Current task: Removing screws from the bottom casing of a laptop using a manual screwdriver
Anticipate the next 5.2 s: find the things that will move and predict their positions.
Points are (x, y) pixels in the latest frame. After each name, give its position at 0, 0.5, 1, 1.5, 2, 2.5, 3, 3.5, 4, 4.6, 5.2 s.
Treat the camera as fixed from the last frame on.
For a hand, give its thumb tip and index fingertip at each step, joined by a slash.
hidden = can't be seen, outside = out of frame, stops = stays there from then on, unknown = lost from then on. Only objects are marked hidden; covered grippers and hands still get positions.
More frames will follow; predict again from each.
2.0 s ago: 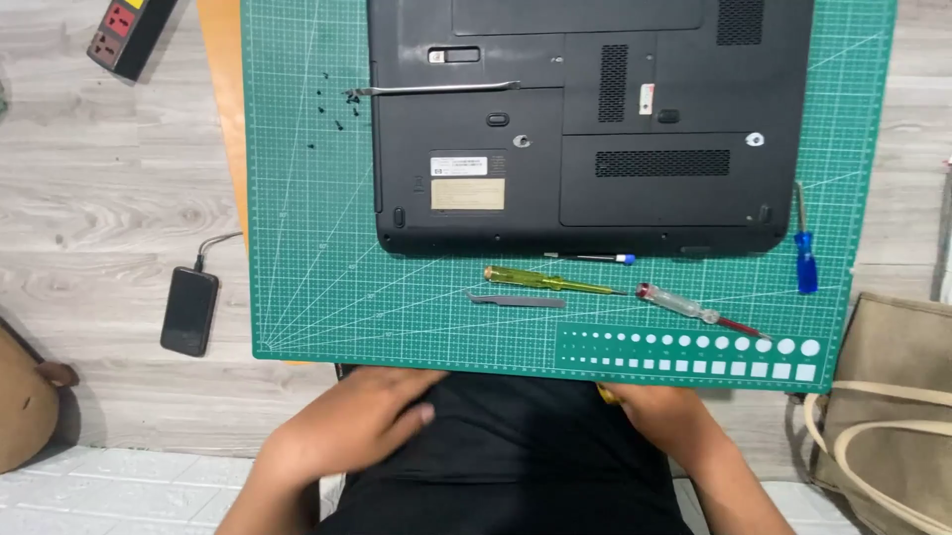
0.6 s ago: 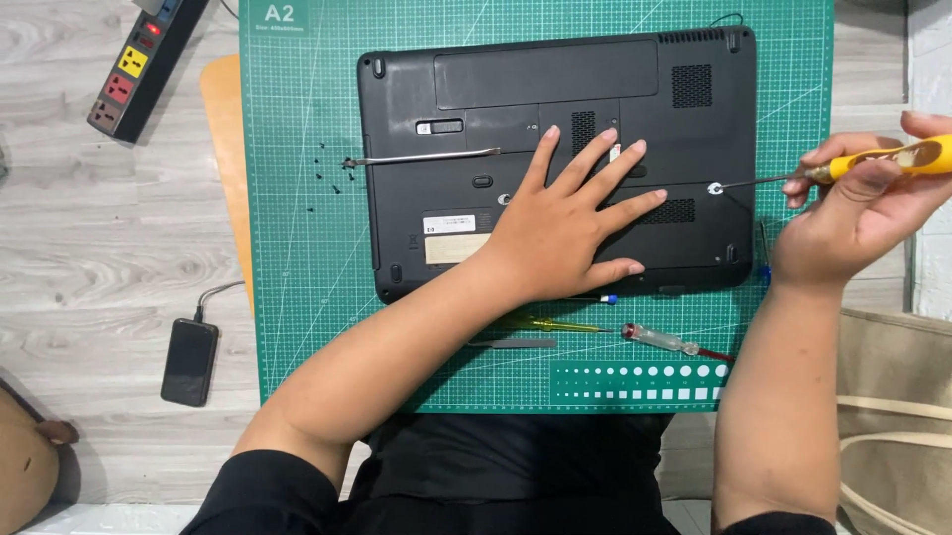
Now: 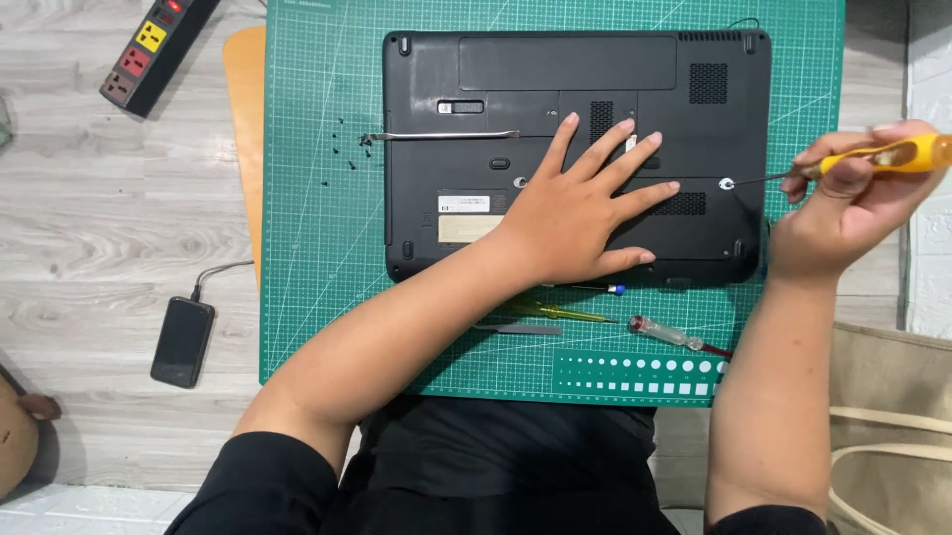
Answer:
yellow-handled screwdriver: (863, 160) (876, 158) (837, 154) (818, 180) (799, 174) (780, 167) (789, 163) (800, 160) (787, 171) (800, 172) (819, 219)
left hand: (651, 261)/(673, 185) (759, 197)/(788, 142) (892, 169)/(900, 129) (871, 191)/(862, 158) (781, 173)/(879, 155) (833, 187)/(857, 181) (849, 212)/(851, 133) (813, 172)/(860, 141) (810, 187)/(837, 147) (800, 191)/(845, 161) (838, 192)/(864, 220)
right hand: (862, 158)/(869, 138) (842, 155)/(845, 143) (835, 143)/(821, 161) (821, 161)/(785, 180) (782, 174)/(765, 187) (795, 168)/(769, 161) (795, 167)/(762, 179) (796, 176)/(756, 174) (780, 170)/(764, 172) (777, 180)/(755, 180) (759, 182)/(754, 192)

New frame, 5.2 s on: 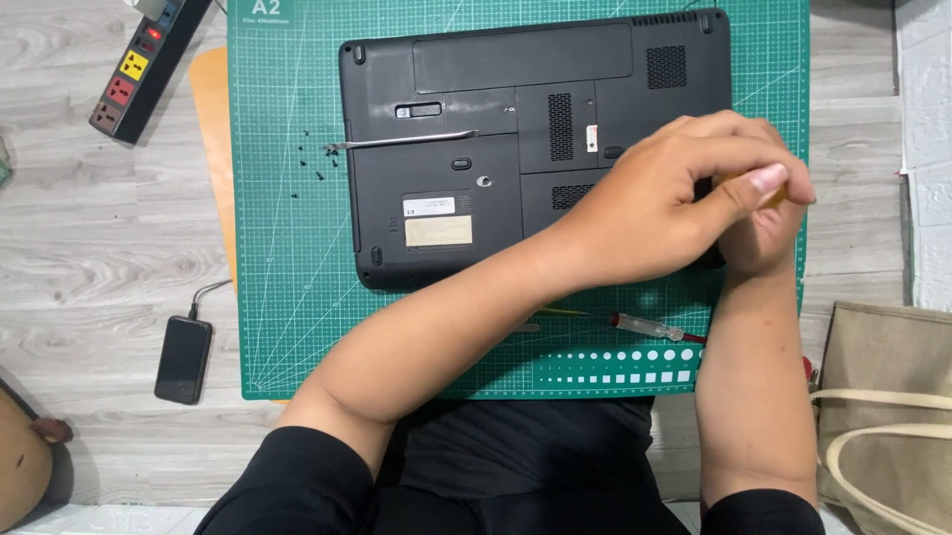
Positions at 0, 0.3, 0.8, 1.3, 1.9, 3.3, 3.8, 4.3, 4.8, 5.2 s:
yellow-handled screwdriver: (773, 198) (747, 157) (762, 156) (758, 178) (740, 159) (754, 162) (748, 163) (750, 180) (748, 173) (740, 172)
left hand: (773, 169)/(808, 196) (740, 132)/(778, 144) (760, 164)/(810, 148) (791, 214)/(801, 161) (763, 176)/(792, 147) (766, 180)/(768, 158) (773, 188)/(785, 147) (785, 211)/(809, 168) (767, 182)/(786, 167) (785, 202)/(780, 159)
right hand: (719, 164)/(718, 175) (725, 157)/(716, 173) (746, 164)/(716, 179) (737, 147)/(728, 151) (746, 149)/(731, 161) (738, 178)/(719, 132) (753, 169)/(739, 150) (739, 161)/(732, 170) (732, 174)/(734, 157) (726, 164)/(725, 179)

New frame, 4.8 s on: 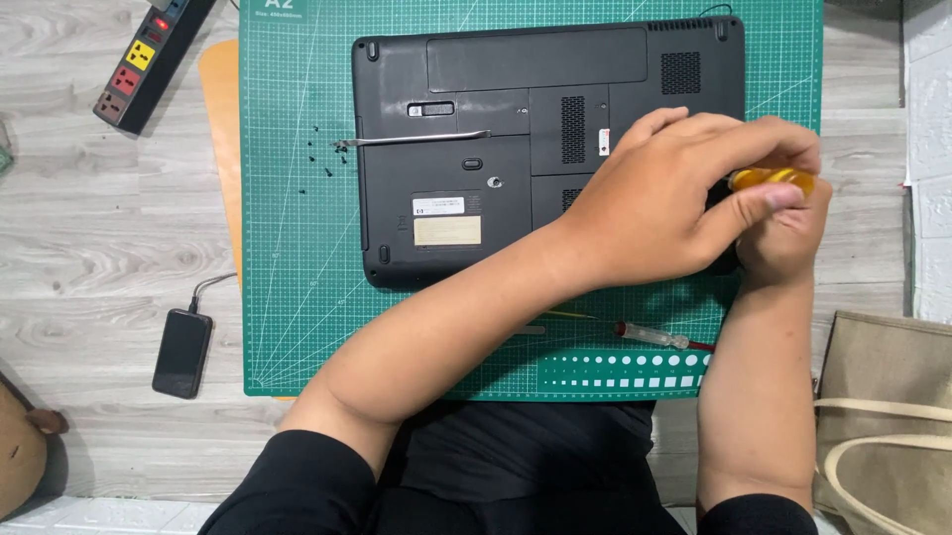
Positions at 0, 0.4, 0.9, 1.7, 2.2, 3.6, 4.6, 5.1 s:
yellow-handled screwdriver: (763, 180) (754, 179) (776, 162) (801, 150) (800, 156) (763, 180) (792, 190) (773, 143)
clear and red tester screwdriver: (671, 339) (671, 339) (671, 339) (685, 356) (546, 129) stops
left hand: (787, 190)/(805, 175) (804, 210)/(799, 167) (766, 170)/(807, 133) (627, 332)/(631, 347) (476, 152)/(486, 153) (809, 198)/(807, 155) (812, 206)/(798, 187) (798, 158)/(799, 125)
right hand: (745, 181)/(747, 164) (739, 170)/(736, 185) (743, 165)/(741, 177) (762, 165)/(785, 141) (757, 168)/(793, 144) (770, 156)/(754, 188) (830, 200)/(754, 158) (771, 142)/(750, 197)

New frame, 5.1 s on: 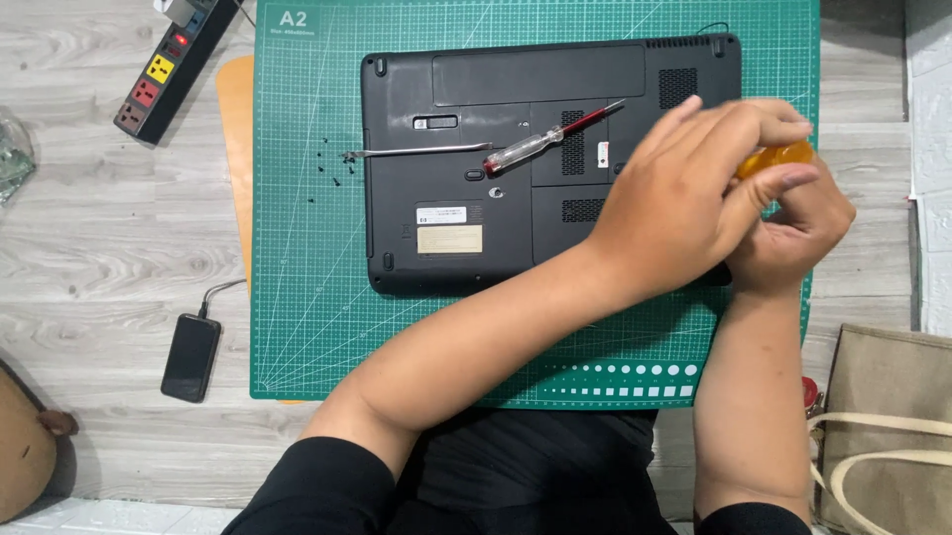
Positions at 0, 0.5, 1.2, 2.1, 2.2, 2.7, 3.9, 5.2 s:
yellow-handled screwdriver: (769, 159) (806, 185) hidden (763, 169) (776, 162) (813, 140) (827, 153) (859, 154)
left hand: (791, 173)/(792, 142) (786, 191)/(838, 183) (767, 171)/(826, 187) (734, 169)/(808, 154) (736, 171)/(771, 121) (648, 269)/(660, 206) (565, 292)/(635, 160) (666, 269)/(702, 182)
right hand: (768, 157)/(749, 210) (783, 183)/(759, 196) (753, 181)/(727, 186) (744, 176)/(732, 190) (757, 171)/(739, 167) (804, 163)/(773, 146) (806, 168)/(803, 149) (840, 163)/(838, 145)

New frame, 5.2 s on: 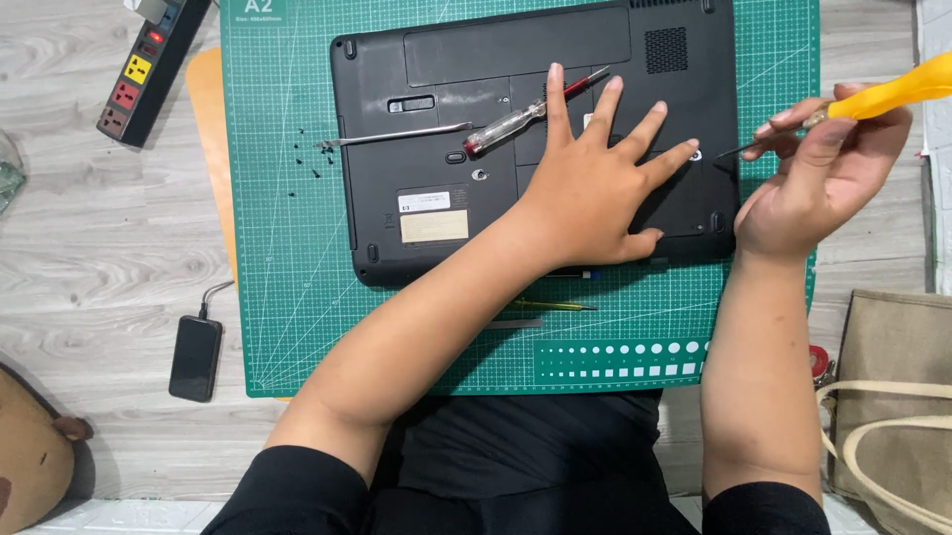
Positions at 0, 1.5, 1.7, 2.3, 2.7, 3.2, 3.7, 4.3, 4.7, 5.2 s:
yellow-handled screwdriver: (860, 106) (836, 98) (839, 97) (824, 106) (773, 118) (774, 109) (779, 124) (784, 141) (806, 139) (753, 229)
left hand: (659, 242)/(693, 147) (670, 235)/(695, 125) (685, 238)/(695, 106) (678, 240)/(688, 112) (693, 149)/(719, 78) (842, 116)/(847, 86) (825, 162)/(839, 149) (795, 156)/(835, 111) (461, 235)/(460, 163) (395, 283)/(340, 228)
right hand: (840, 117)/(837, 97) (805, 112)/(810, 92) (809, 111)/(814, 95) (790, 118)/(800, 99) (729, 125)/(761, 111) (764, 108)/(754, 117) (777, 125)/(762, 137) (737, 172)/(730, 176) (794, 162)/(777, 174) (711, 242)/(740, 198)

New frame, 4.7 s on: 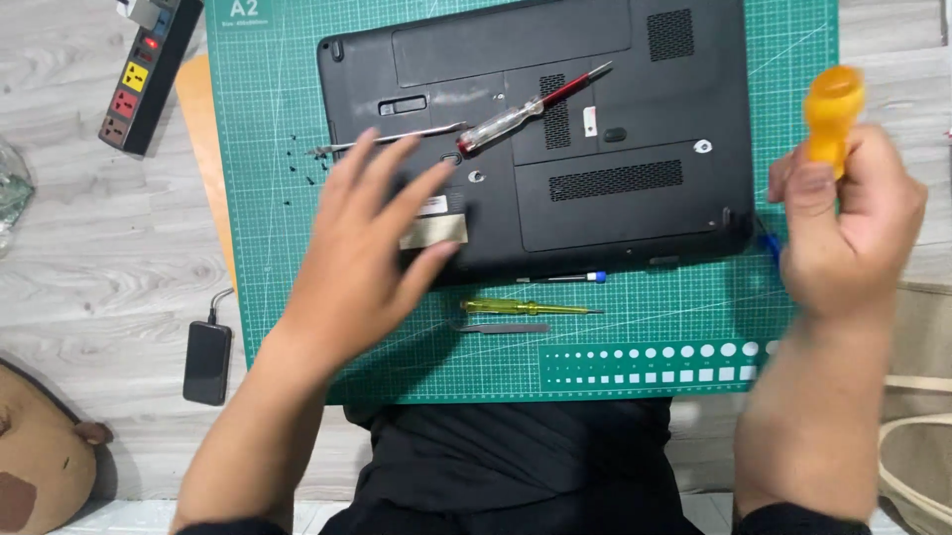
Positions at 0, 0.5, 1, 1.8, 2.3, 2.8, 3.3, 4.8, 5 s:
yellow-handled screwdriver: (826, 131) (768, 227) (754, 229) (731, 307) (746, 298) (760, 282) (751, 282) (764, 277) (764, 281)
black laptop: (537, 137) (523, 140) (526, 138) (517, 197) (520, 200) (530, 201) stops
left hand: (457, 246)/(452, 171) (393, 293)/(335, 239) (407, 301)/(332, 238) (396, 347)/(312, 291) (398, 346)/(310, 290) (297, 345)/(229, 304) (239, 367)/(200, 363) (267, 398)/(224, 417) (268, 396)/(224, 415)
right hand: (812, 157)/(794, 169) (723, 242)/(754, 194) (694, 248)/(745, 189) (671, 322)/(724, 262) (684, 310)/(726, 258) (695, 296)/(729, 261) (681, 291)/(722, 256) (700, 273)/(746, 274) (698, 280)/(745, 279)

